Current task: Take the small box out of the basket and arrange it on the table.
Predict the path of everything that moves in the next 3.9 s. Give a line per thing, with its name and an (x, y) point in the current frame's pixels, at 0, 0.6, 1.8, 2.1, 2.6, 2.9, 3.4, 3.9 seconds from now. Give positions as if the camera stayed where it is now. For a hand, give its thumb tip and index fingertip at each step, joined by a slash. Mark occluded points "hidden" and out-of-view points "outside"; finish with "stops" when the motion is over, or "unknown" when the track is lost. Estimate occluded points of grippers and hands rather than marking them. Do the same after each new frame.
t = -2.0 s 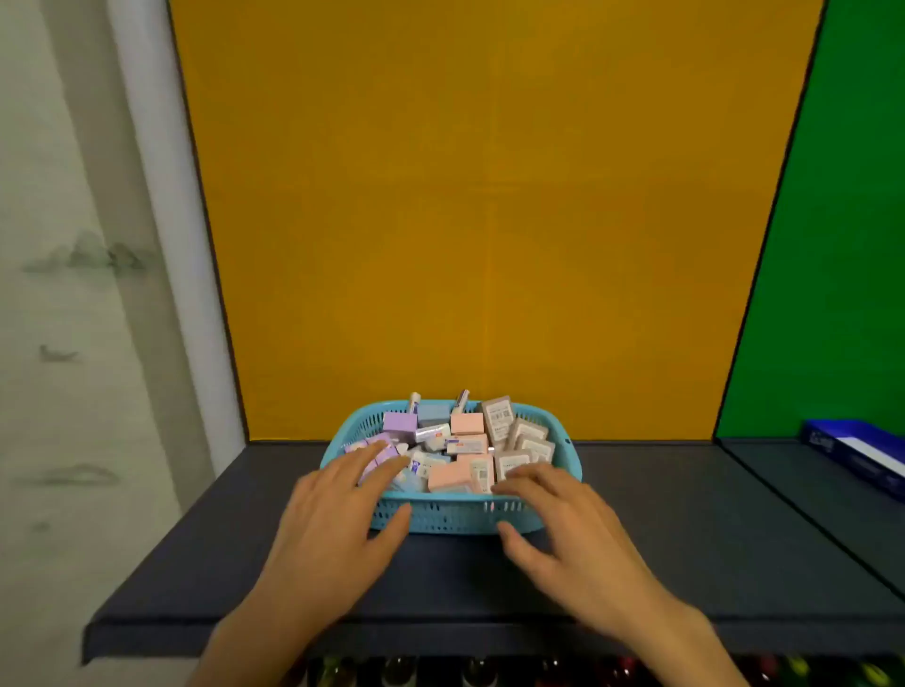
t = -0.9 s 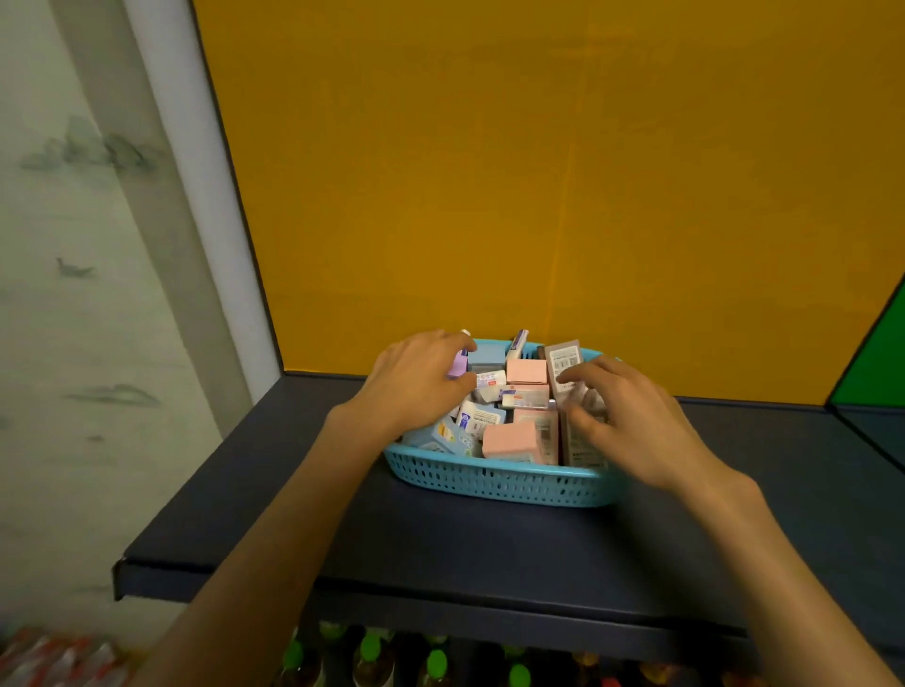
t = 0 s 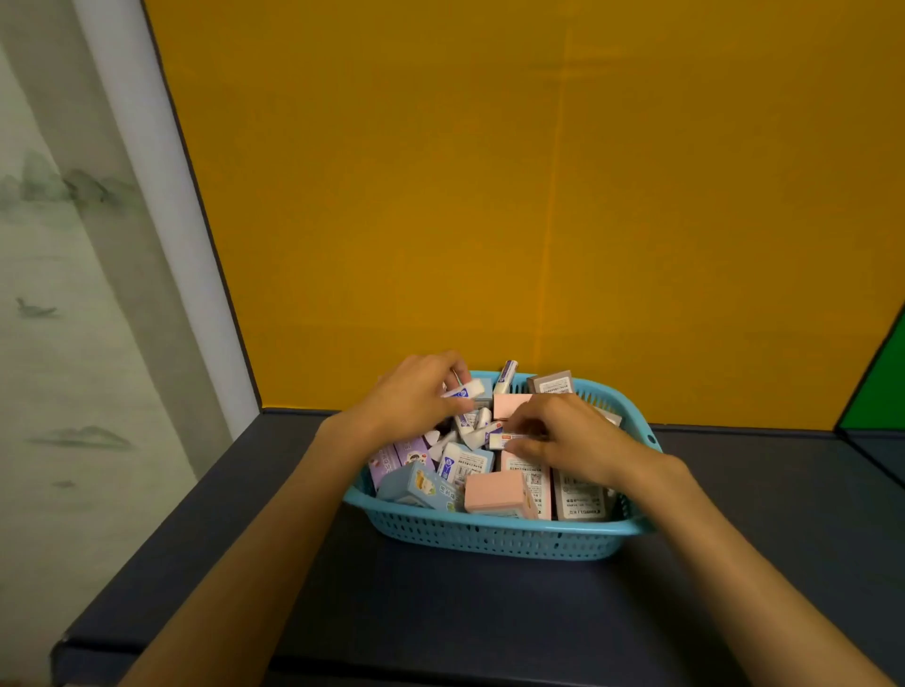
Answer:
small white and blue eraser box: (464, 391) (496, 400) outside outside outside outside outside hidden
small white and blue eraser box: (503, 441) (562, 422) outside outside outside outside outside hidden
left hand: (475, 404)/(469, 383) (517, 412)/(513, 388) outside outside outside outside outside/(903, 412) outside
right hand: (504, 444)/(505, 430) (565, 430)/(564, 416) outside outside outside outside outside outside

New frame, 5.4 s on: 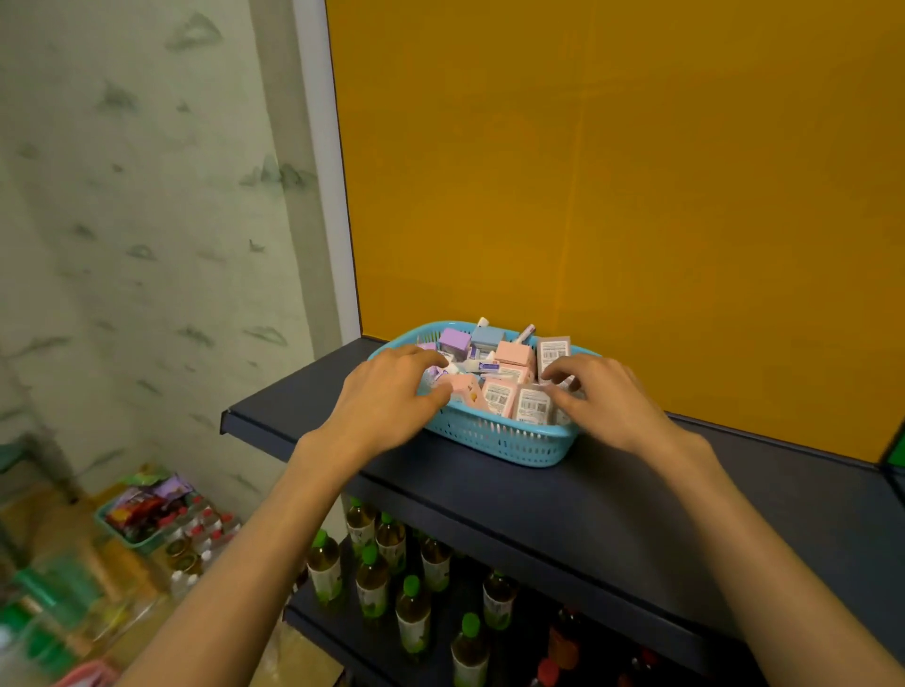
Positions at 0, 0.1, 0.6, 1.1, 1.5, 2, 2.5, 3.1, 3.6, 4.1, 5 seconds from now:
small white and blue eraser box: hidden hidden hidden (463, 334) (412, 307) (393, 310) (441, 324) (824, 508) outside outside outside
small white and blue eraser box: (491, 367) (491, 367) (491, 367) (491, 367) (479, 366) (484, 363) (520, 355) outside outside outside outside
left hand: (452, 381)/(448, 358) (448, 368)/(447, 348) (486, 356)/(485, 348) (476, 349)/(485, 341) (443, 331)/(448, 317) (426, 334)/(434, 318) (476, 345)/(483, 327) (830, 534)/(845, 507) outside outside outside
right hand: (542, 387)/(539, 374) (545, 379)/(540, 369) (556, 359)/(552, 356) (510, 358)/(509, 354) (494, 361)/(492, 358) (495, 364)/(500, 367) (527, 364)/(534, 357) outside outside outside outside

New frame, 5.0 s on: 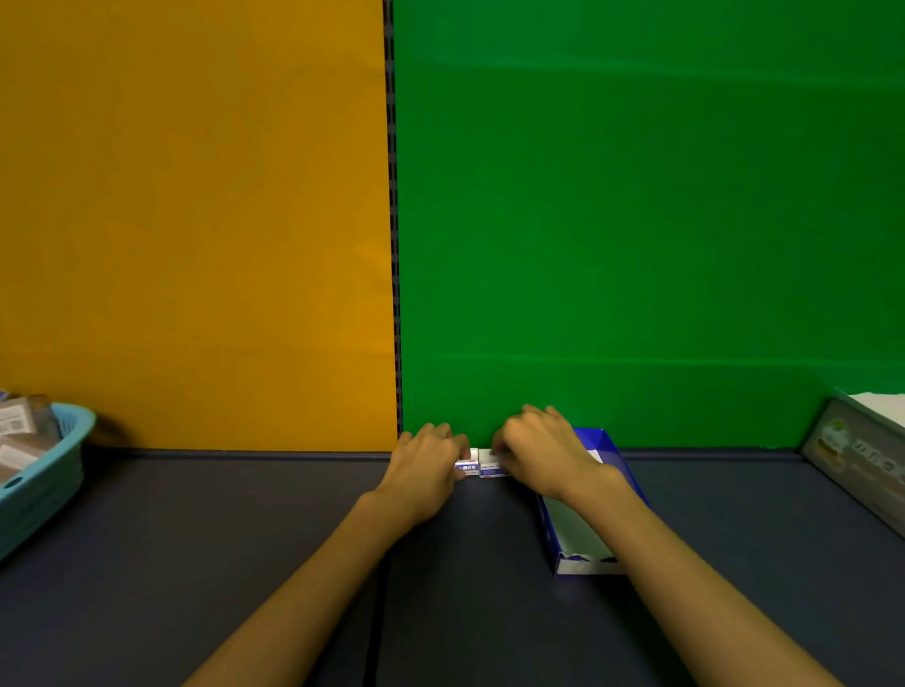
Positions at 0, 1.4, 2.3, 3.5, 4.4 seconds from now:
left hand: (463, 466)/(466, 447) outside outside outside outside
right hand: (505, 448)/(499, 448) outside outside outside outside

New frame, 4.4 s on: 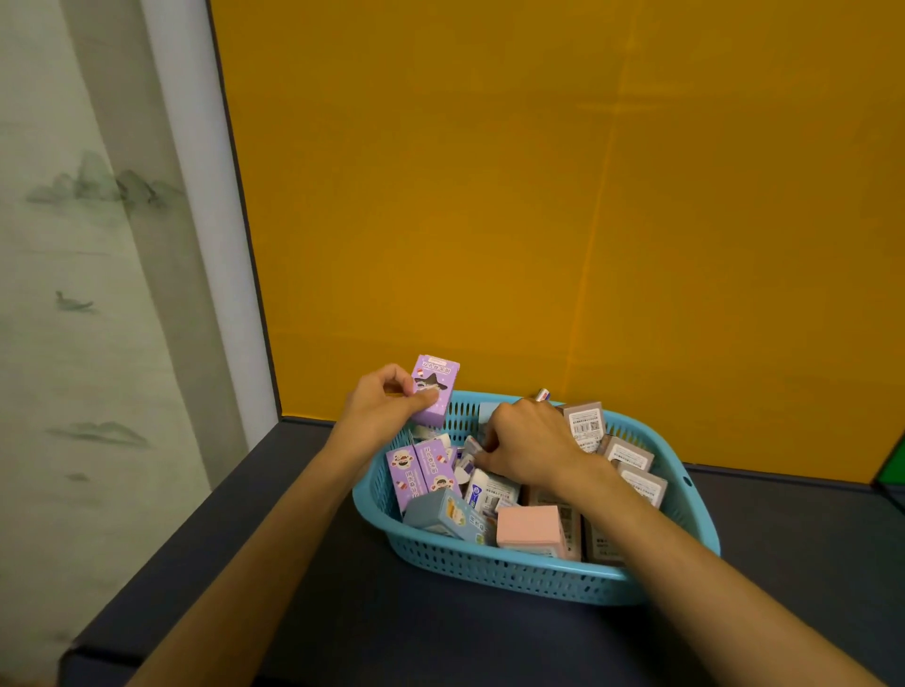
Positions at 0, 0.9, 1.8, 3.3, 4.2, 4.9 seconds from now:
small white and blue eraser box: (474, 448) (541, 440) outside outside stops
purple cartoon box: (433, 390) (477, 386) outside outside outside outside
left hand: (436, 398)/(413, 396) (482, 409)/(475, 367) outside outside outside outside
right hand: (471, 444)/(497, 441) (533, 445)/(536, 429) outside outside outside outside

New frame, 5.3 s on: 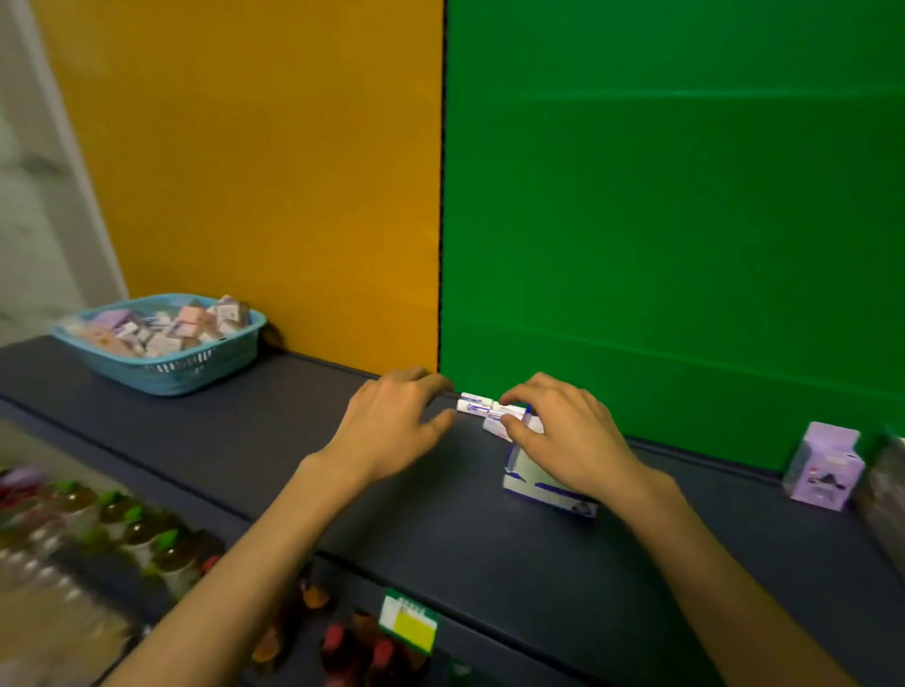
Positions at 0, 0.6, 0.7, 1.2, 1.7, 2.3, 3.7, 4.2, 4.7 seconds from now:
small white and blue eraser box: hidden hidden hidden hidden hidden hidden hidden (131, 304) (163, 361)
purple cartoon box: (113, 319) (113, 319) (113, 319) (113, 319) (113, 319) (112, 315) (51, 266) (58, 269) (82, 293)
left hand: (455, 408)/(453, 380) (71, 381)/(90, 350) (36, 375)/(54, 343) outside/(9, 304) (57, 296)/(69, 291) (119, 323)/(101, 324) (54, 263)/(74, 260) (71, 273)/(93, 271) (101, 295)/(130, 292)
right hand: (502, 411)/(498, 396) (169, 404)/(182, 386) (148, 394)/(158, 376) (136, 339)/(147, 326) (159, 322)/(169, 312) (171, 324)/(185, 317) (150, 323)/(159, 326) (119, 307)/(125, 302) (146, 365)/(157, 356)

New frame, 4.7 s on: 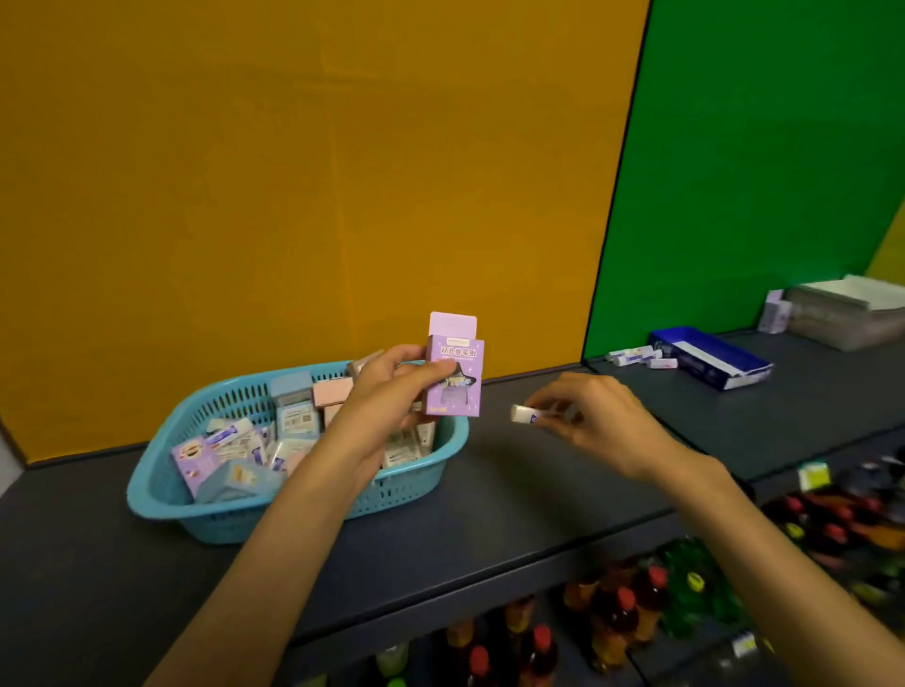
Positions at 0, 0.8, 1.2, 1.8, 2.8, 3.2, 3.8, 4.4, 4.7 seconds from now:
small white and blue eraser box: (527, 415) (818, 457) (735, 403) (638, 362) (654, 363) stops
purple cartoon box: (454, 367) (793, 399) (726, 345) (678, 309) (790, 308) (797, 305) (848, 295) hidden hidden
left hand: (454, 364)/(447, 352) (768, 399)/(747, 391) (701, 348)/(683, 344) (641, 321)/(628, 315) (767, 324)/(747, 318) (775, 324)/(751, 319) (757, 325)/(728, 310) (704, 429)/(650, 406) (630, 491)/(562, 459)
right hand: (534, 424)/(529, 411) (830, 464)/(816, 454) (739, 404)/(729, 396) (644, 359)/(636, 355) (845, 308)/(832, 306) (856, 316)/(845, 314) (767, 322)/(753, 321) (690, 385)/(671, 379) (624, 429)/(602, 417)

